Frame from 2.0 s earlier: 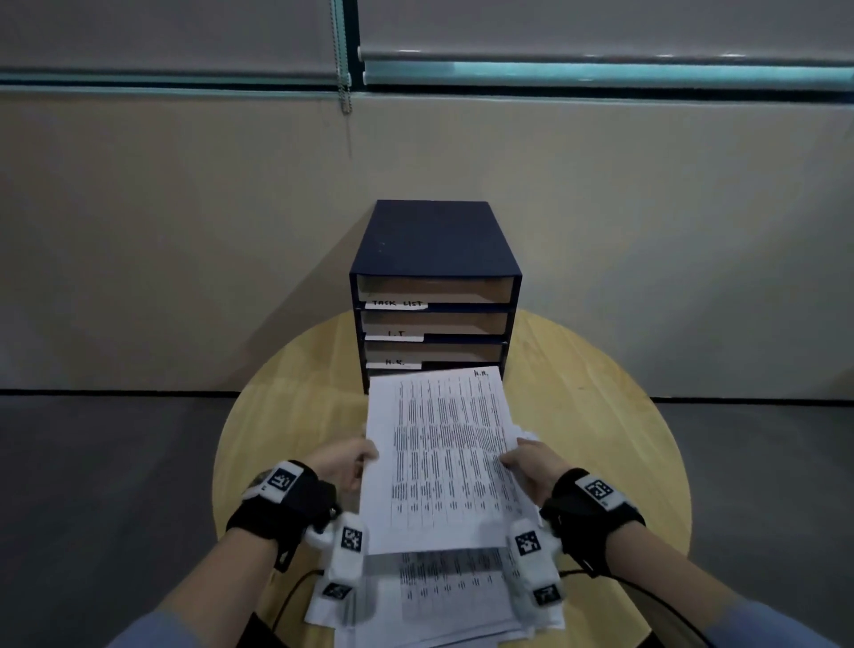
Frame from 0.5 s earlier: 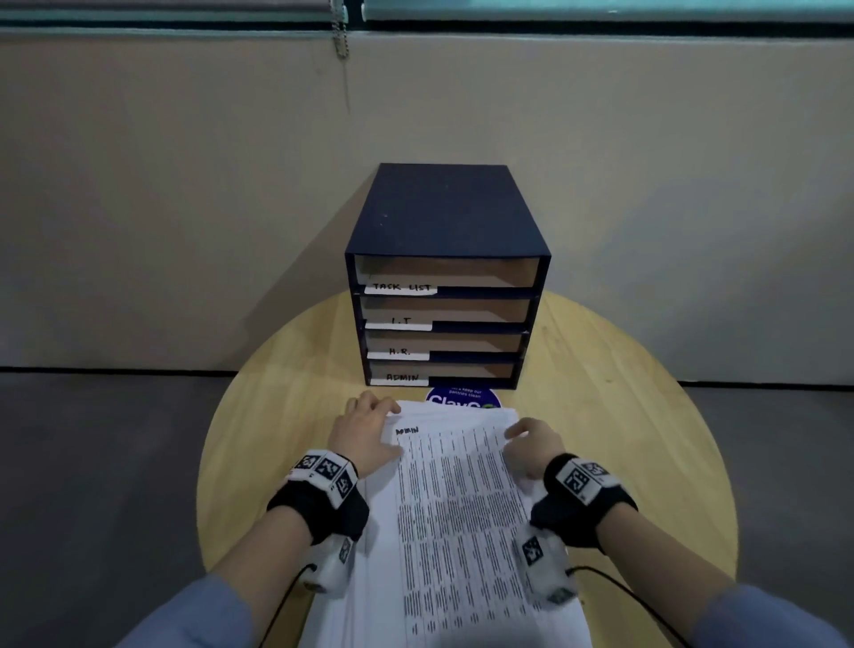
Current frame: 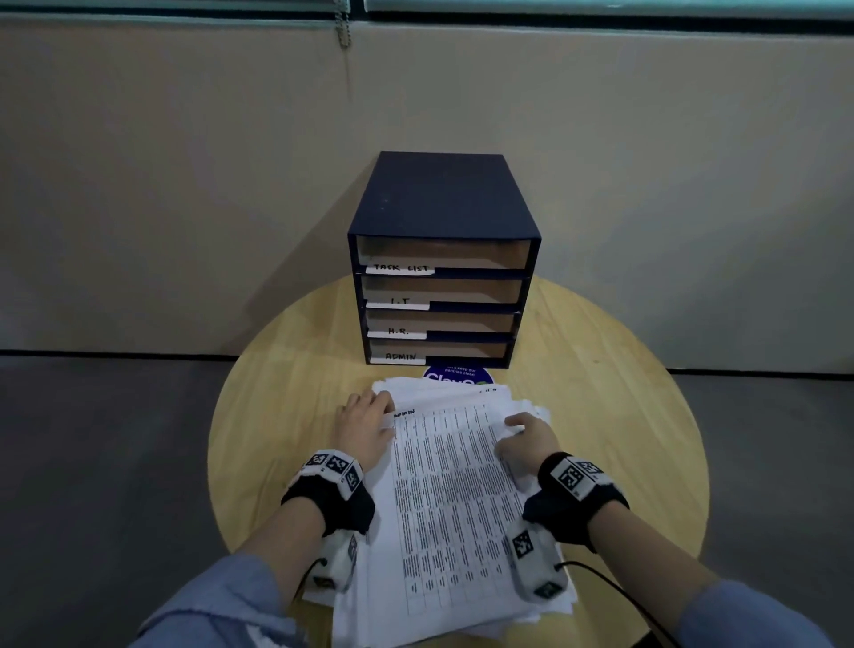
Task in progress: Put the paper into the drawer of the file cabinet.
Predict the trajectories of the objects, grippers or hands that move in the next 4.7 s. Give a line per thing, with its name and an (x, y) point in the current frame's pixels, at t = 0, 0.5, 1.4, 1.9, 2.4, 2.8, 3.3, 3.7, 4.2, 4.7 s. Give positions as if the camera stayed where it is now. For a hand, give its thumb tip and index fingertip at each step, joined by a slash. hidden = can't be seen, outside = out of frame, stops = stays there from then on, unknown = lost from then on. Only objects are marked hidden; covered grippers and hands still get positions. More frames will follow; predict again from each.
printed sheet marked Admin: (456, 500) (448, 474) (439, 388) (438, 345) hidden hidden hidden hidden hidden hidden
printed sheet marked Task List: hidden hidden (437, 509) (437, 509) (437, 510) (436, 507) (438, 480) (442, 479) (442, 369) (445, 281)
left hand: (393, 424)/(391, 411) (376, 376)/(391, 376) (392, 431)/(403, 416) (399, 345)/(397, 342) (407, 421)/(397, 401) (401, 443)/(386, 412) (392, 383)/(384, 377) (389, 371)/(384, 358) (378, 343)/(387, 340) (386, 310)/(393, 304)
right hand: (502, 447)/(504, 423) (519, 429)/(513, 426) (494, 393)/(494, 391) (479, 361)/(473, 361) (501, 409)/(498, 408) (510, 448)/(497, 432) (502, 436)/(520, 437) (503, 438)/(513, 438) (528, 389)/(515, 381) (511, 317)/(511, 316)

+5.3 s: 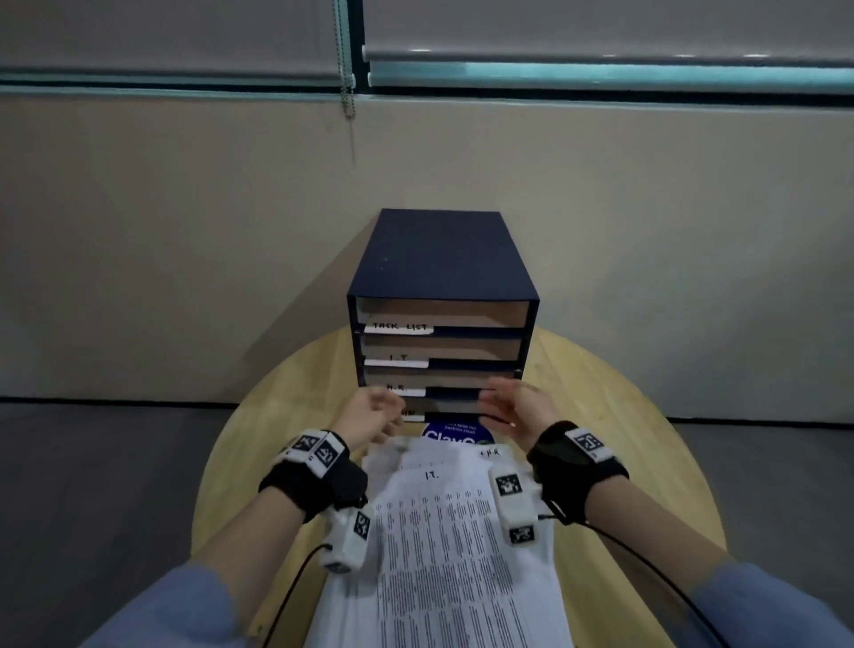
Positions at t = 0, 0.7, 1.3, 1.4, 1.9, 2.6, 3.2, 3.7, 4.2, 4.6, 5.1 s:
printed sheet marked I.T.: (446, 572) (445, 589) (439, 600) (432, 586) (438, 415) hidden hidden hidden hidden hidden hidden
printed sheet marked H.R.: hidden hidden hidden hidden (451, 554) (451, 554) (448, 559) (449, 555) (440, 563) (439, 468) (441, 401)
left hand: (398, 404)/(402, 403) (382, 455)/(386, 449) (377, 447)/(386, 443) (374, 436)/(381, 430) (395, 461)/(409, 465) (402, 360)/(400, 351) (393, 509)/(385, 456) (379, 461)/(362, 454) (365, 464)/(367, 465) (389, 526)/(403, 502) (390, 412)/(389, 407)
right hand: (496, 392)/(485, 383) (518, 515)/(516, 492) (507, 532)/(516, 527) (503, 565)/(503, 542) (504, 413)/(506, 411) (478, 367)/(468, 363) (514, 511)/(511, 503) (512, 515)/(510, 506) (507, 526)/(505, 514) (501, 434)/(505, 428) (501, 432)/(500, 428)

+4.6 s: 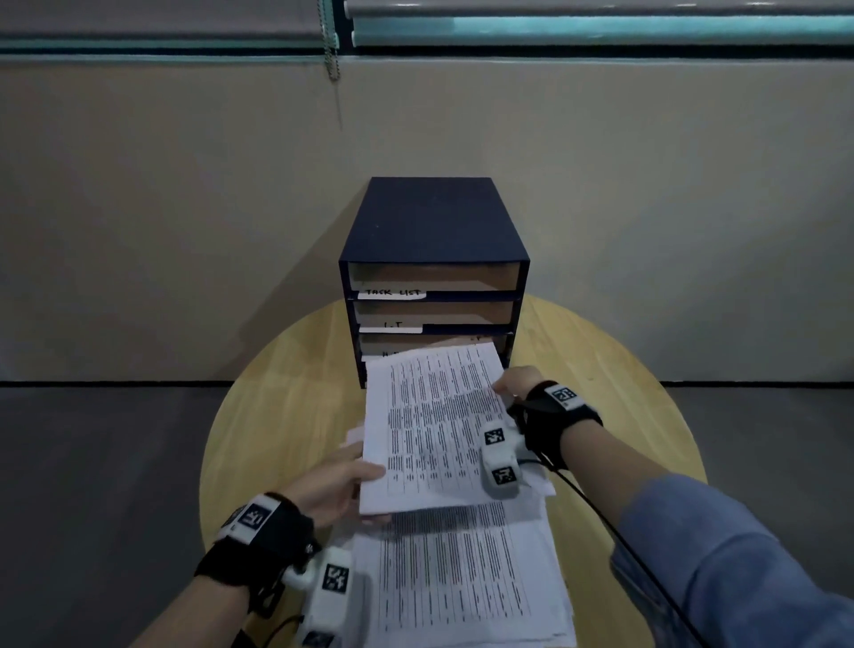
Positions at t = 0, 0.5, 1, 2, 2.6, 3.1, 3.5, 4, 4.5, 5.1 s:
printed sheet marked H.R.: (435, 422) (436, 360) hidden hidden hidden hidden hidden hidden hidden hidden
printed sheet marked Admin: (451, 561) (451, 561) (451, 561) (445, 525) (446, 508) (433, 442) (441, 396) hidden hidden hidden
left hand: (388, 471)/(402, 451) (386, 370)/(386, 367) (382, 383)/(387, 375) (383, 441)/(381, 427) (371, 400)/(375, 393) (392, 439)/(400, 437) (392, 440)/(401, 419) (391, 375)/(390, 368) (401, 439)/(391, 407) (389, 413)/(385, 414)
right hand: (494, 387)/(498, 383) (494, 386)/(493, 383) (483, 389)/(475, 394) (497, 454)/(489, 449) (509, 462)/(515, 453) (496, 472)/(501, 473) (487, 414)/(490, 404) (471, 374)/(466, 367) (513, 443)/(497, 438) (503, 465)/(508, 456)

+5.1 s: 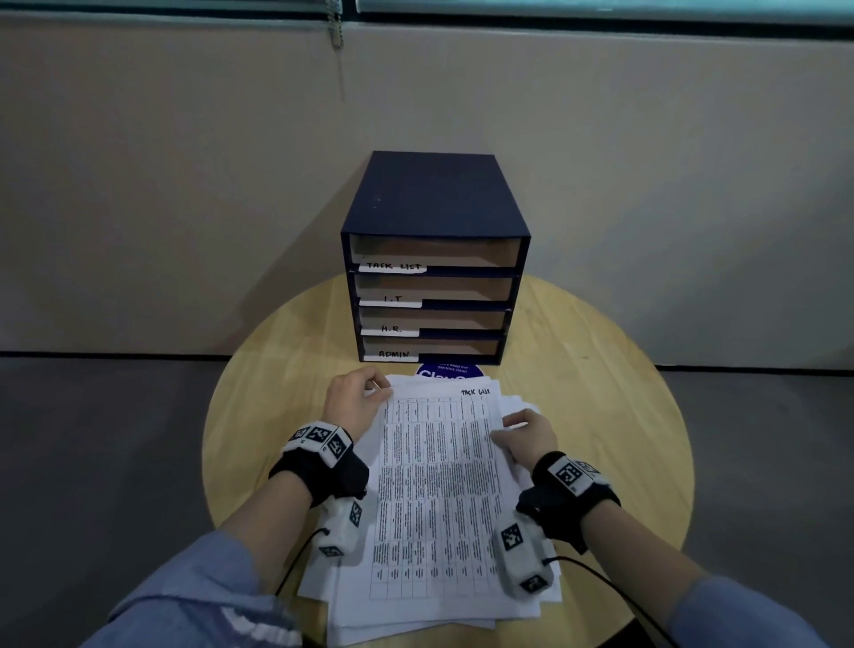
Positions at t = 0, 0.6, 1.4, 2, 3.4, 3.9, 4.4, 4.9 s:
printed sheet marked Task List: (435, 486) (444, 494) (443, 495) (436, 455) (439, 351) (442, 266) hidden hidden
left hand: (388, 386)/(384, 387) (370, 407)/(371, 393) (373, 408)/(376, 405) (379, 342)/(365, 341) (392, 354)/(393, 343) (383, 291)/(389, 289) (386, 294)/(392, 295) (381, 423)/(381, 402)
right hand: (498, 438)/(504, 430) (502, 435)/(504, 428) (501, 434)/(504, 428) (512, 382)/(515, 386) (507, 418)/(490, 405) (495, 294)/(489, 289) (480, 312)/(467, 303) (498, 442)/(498, 428)

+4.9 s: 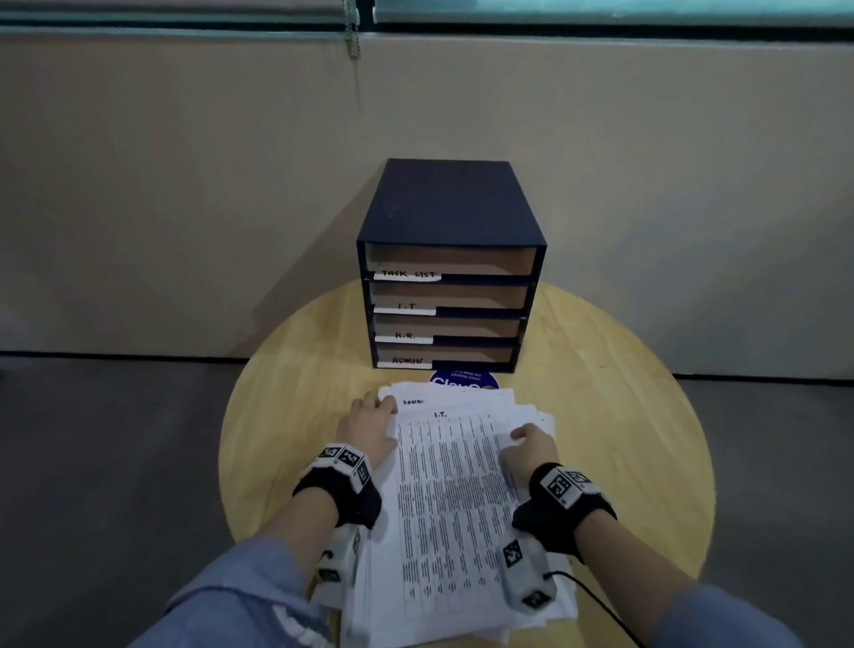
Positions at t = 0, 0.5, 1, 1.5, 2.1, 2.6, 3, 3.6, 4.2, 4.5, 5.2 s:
printed sheet marked I.T.: (454, 505) (449, 479) (454, 388) (445, 311) hidden hidden hidden hidden hidden hidden hidden
printed sheet marked H.R.: hidden hidden (434, 498) (434, 498) (434, 498) (426, 506) (429, 498) (448, 456) (442, 343) (444, 306) hidden
left hand: (394, 433)/(393, 411) (381, 381)/(390, 379) (393, 368)/(399, 376) (392, 344)/(396, 337) (403, 431)/(394, 406) (402, 450)/(380, 402) (390, 398)/(391, 390) (395, 377)/(388, 372) (392, 396)/(399, 391) (400, 343)/(397, 335) (394, 425)/(400, 399)
right hand: (510, 454)/(511, 439) (516, 430)/(515, 428) (529, 408)/(516, 399) (500, 348)/(500, 349) (495, 423)/(493, 422) (490, 450)/(498, 448) (510, 452)/(514, 430) (518, 466)/(511, 445) (498, 401)/(499, 397) (491, 350)/(486, 346) (503, 447)/(499, 436)

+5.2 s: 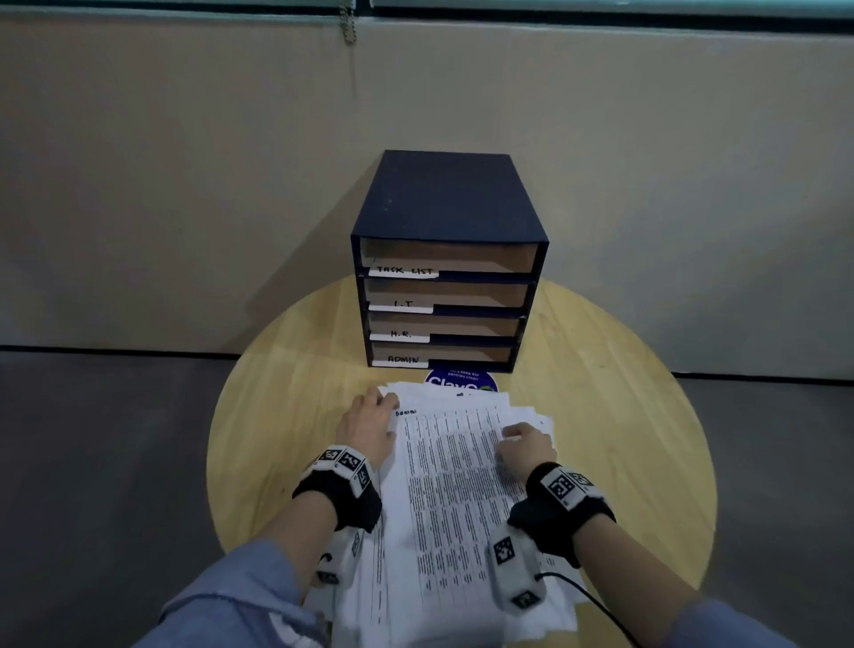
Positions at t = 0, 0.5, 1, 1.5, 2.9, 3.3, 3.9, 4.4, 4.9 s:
printed sheet marked Admin: (464, 497) (458, 470) (454, 469) (454, 420) hidden hidden hidden hidden hidden
printed sheet marked Task List: hidden outside outside outside outside (445, 501) (464, 625) outside hidden
left hand: (390, 425)/(397, 398) (386, 374)/(393, 372) (373, 361)/(385, 356) (387, 401)/(399, 408) (388, 360)/(387, 352) (406, 448)/(395, 406) (392, 389)/(399, 387) (384, 377)/(391, 376) (408, 345)/(423, 351)
right hand: (502, 448)/(498, 437) (524, 439)/(525, 417) (524, 438)/(518, 431) (530, 424)/(517, 424) (484, 371)/(476, 367) (516, 454)/(508, 443) (522, 444)/(525, 445) (503, 471)/(515, 463) (521, 328)/(517, 322)

